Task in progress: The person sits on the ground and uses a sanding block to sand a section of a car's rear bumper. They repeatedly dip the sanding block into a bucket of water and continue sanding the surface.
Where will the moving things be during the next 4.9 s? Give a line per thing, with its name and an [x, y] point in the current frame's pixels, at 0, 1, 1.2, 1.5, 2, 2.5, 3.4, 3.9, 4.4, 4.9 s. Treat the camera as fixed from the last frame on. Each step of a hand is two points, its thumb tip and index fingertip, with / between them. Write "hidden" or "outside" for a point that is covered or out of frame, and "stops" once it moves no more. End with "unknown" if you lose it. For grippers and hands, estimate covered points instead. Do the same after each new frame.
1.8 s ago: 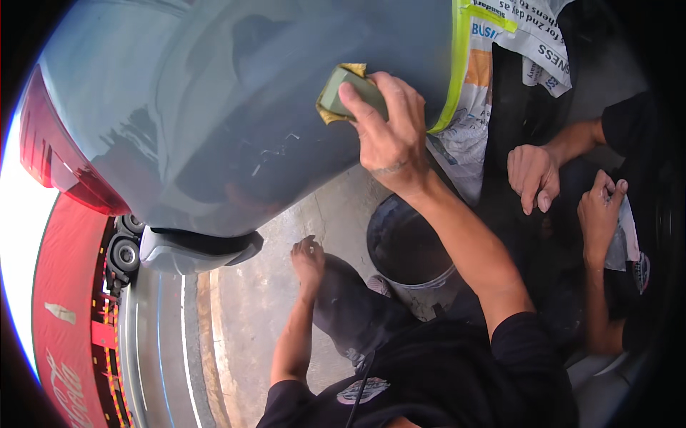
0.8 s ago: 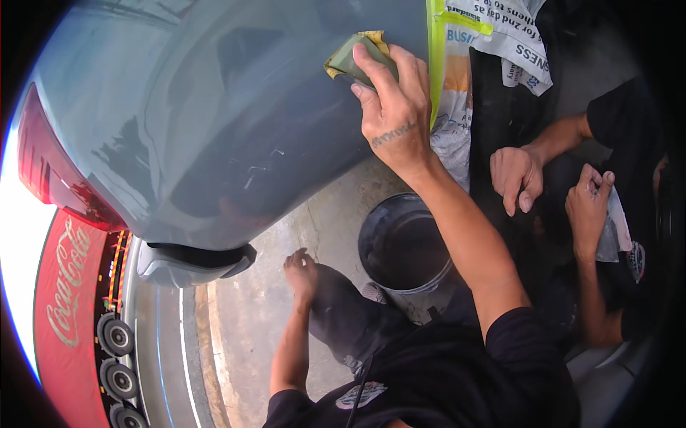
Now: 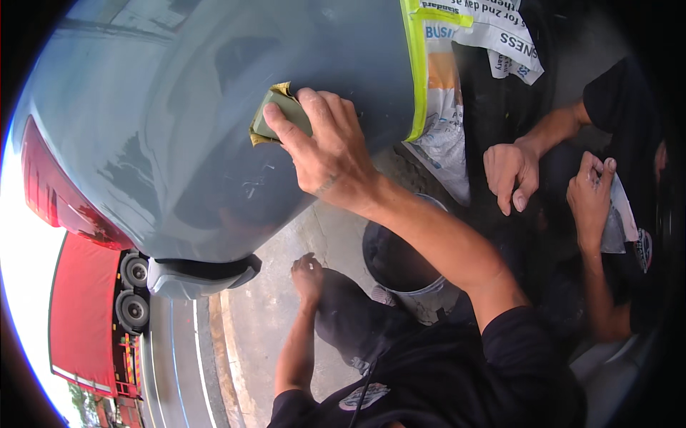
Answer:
green sanding block: [281, 116] [285, 143] [325, 100] [326, 94] [311, 57] [236, 113] [283, 68] [233, 122] [308, 53] [355, 51]
yellow sandpaper sheet: [266, 112] [269, 142] [312, 95] [313, 89] [296, 54] [221, 115] [269, 64] [217, 122] [294, 48] [341, 39]
right hand: [287, 140]/[270, 108] [298, 159]/[272, 141] [332, 119]/[316, 93] [332, 112]/[319, 87] [323, 82]/[299, 56] [257, 131]/[223, 115] [297, 93]/[270, 63] [252, 139]/[221, 119] [322, 79]/[301, 45] [364, 79]/[350, 40]

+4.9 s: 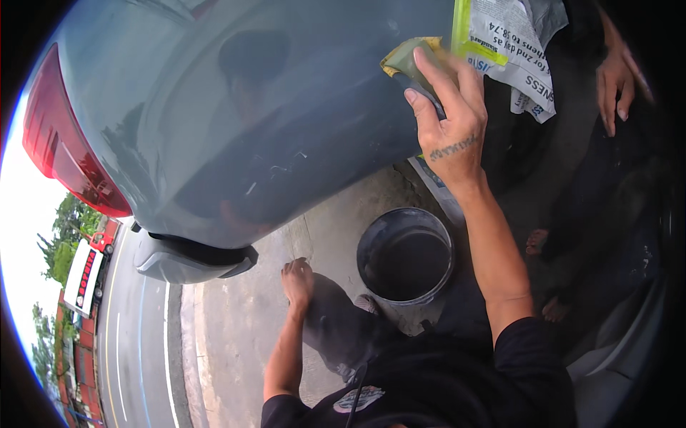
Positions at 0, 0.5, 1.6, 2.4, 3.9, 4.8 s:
green sanding block: [414, 66] [367, 60] [365, 54] [412, 225] hidden [397, 90]
yellow sandpaper sheet: [404, 52] [353, 52] [351, 46] [405, 217] hidden [384, 79]
left hand: [305, 266]/[305, 262] [307, 265]/[308, 260] [308, 266]/[308, 261] [289, 223]/[267, 189] [377, 256]/[375, 240] [368, 266]/[352, 243]
right hand: [414, 93]/[415, 56] [372, 83]/[362, 53] [367, 80]/[354, 50] [413, 241]/[412, 215] [417, 282]/[420, 277] [398, 118]/[406, 81]

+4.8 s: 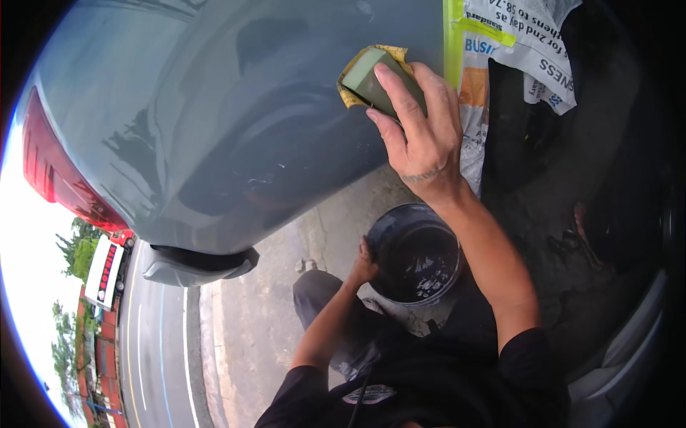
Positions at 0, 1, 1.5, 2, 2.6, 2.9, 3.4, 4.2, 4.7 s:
green sanding block: [378, 81] [297, 132] [290, 113] [318, 104] [261, 142] [225, 160] [366, 113] [281, 129] [357, 73]
yellow sandpaper sheet: [362, 71] [280, 128] [275, 107] [303, 98] [242, 142] [207, 160] [356, 105] [267, 123] [343, 64]
right hand: [385, 113]/[386, 71] [322, 142]/[310, 112] [300, 140]/[285, 109] [323, 130]/[306, 104] [278, 151]/[260, 130] [239, 177]/[218, 160] [349, 141]/[343, 115] [304, 147]/[292, 115] [351, 105]/[343, 70]

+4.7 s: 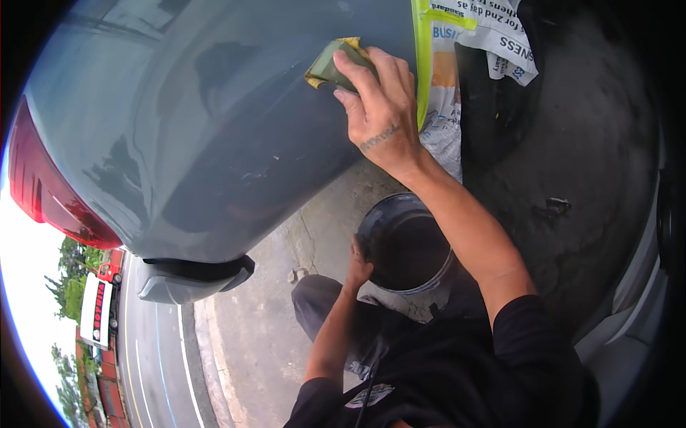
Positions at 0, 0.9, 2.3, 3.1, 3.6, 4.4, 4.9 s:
green sanding block: [340, 64] [299, 45] [269, 77] [210, 145] [235, 112] [293, 42] [265, 65]
yellow sandpaper sheet: [327, 58] [280, 42] [252, 77] [195, 149] [218, 115] [278, 38] [247, 63]
right hand: [336, 96]/[328, 62] [330, 58]/[306, 32] [276, 111]/[248, 92] [231, 152]/[202, 137] [253, 128]/[222, 111] [299, 76]/[268, 48] [296, 77]/[271, 53]

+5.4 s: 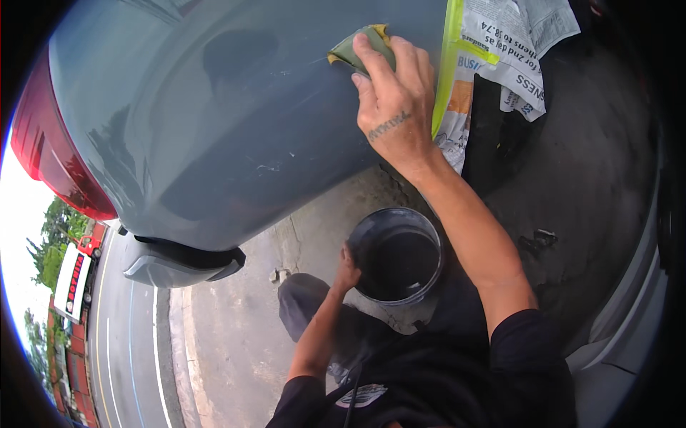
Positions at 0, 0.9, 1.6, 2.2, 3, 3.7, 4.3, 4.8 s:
green sanding block: [360, 51] [245, 104] [298, 96] [300, 103] [295, 126] [248, 134] [359, 88] [304, 130]
yellow sandpaper sheet: [350, 42] [226, 104] [283, 89] [288, 96] [281, 118] [232, 129] [353, 76] [291, 123]
right hand: [344, 80]/[331, 47] [262, 119]/[236, 98] [311, 119]/[301, 86] [298, 130]/[292, 99] [303, 148]/[296, 119] [264, 146]/[252, 117] [346, 111]/[359, 80] [307, 144]/[310, 110]

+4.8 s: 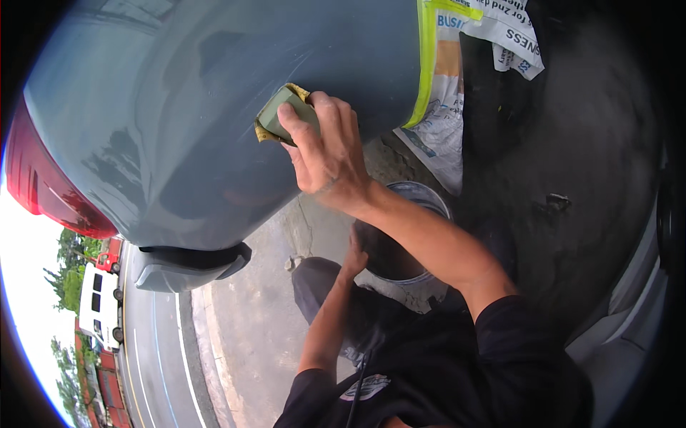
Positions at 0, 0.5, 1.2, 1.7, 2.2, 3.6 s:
green sanding block: [287, 116] [325, 37] [264, 110] [304, 75] [360, 187] [414, 226]
yellow sandpaper sheet: [273, 110] [315, 27] [249, 109] [289, 73] [348, 181] [390, 252]
left hand: [363, 249]/[352, 222] [358, 254]/[347, 226] [363, 253]/[349, 224] [362, 253]/[348, 223] [339, 248]/[334, 229] [384, 255]/[379, 243]
right hand: [294, 129]/[289, 95] [324, 75]/[328, 39] [285, 129]/[270, 102] [301, 105]/[285, 78] [364, 206]/[354, 179] [413, 233]/[416, 217]

